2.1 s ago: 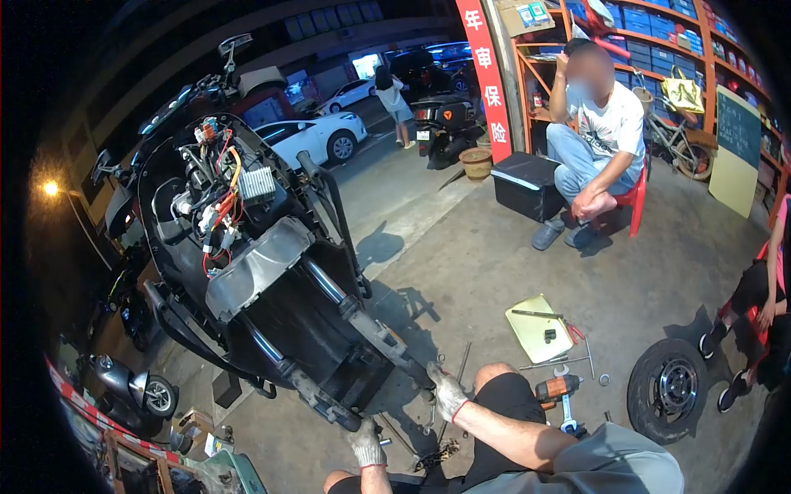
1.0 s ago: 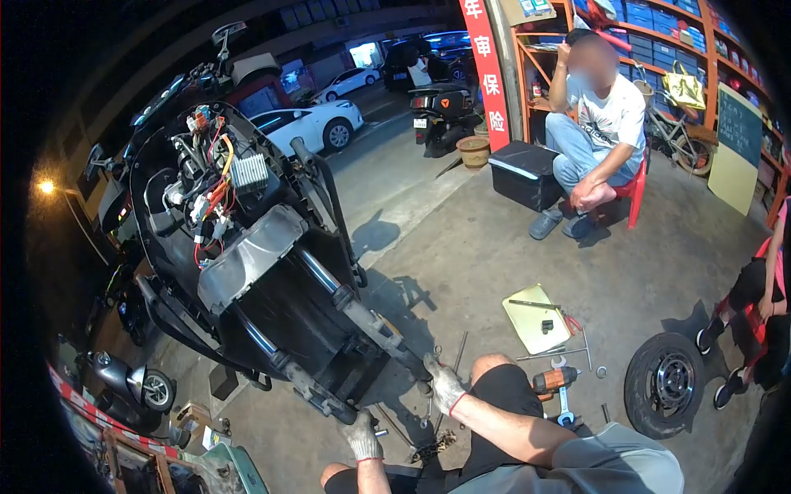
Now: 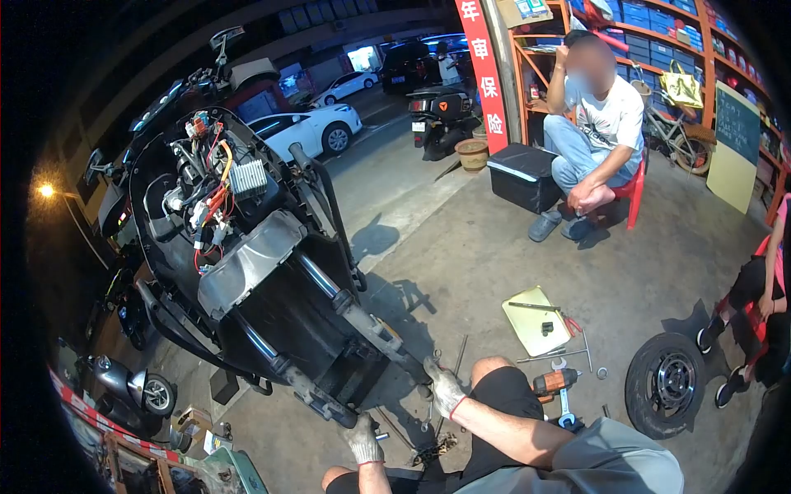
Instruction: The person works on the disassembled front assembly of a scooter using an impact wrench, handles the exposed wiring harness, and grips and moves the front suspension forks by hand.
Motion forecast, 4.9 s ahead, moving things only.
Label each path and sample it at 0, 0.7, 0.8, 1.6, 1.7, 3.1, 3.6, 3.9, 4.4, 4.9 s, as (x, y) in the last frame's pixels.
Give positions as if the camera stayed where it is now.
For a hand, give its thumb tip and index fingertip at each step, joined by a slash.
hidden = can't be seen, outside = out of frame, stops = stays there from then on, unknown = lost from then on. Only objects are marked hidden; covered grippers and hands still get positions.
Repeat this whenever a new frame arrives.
small metal combination wrench: (431, 387) (431, 397) (431, 399) (430, 397) (430, 395) (514, 374) hidden hidden hidden hidden
right hand: (428, 358)/(419, 373) (428, 356)/(417, 370) (427, 355)/(416, 370) (428, 354)/(417, 369) (427, 355)/(417, 370) (507, 372)/(504, 376) (496, 379)/(496, 376) (413, 360)/(415, 350) (398, 369)/(402, 361) (398, 370)/(403, 368)

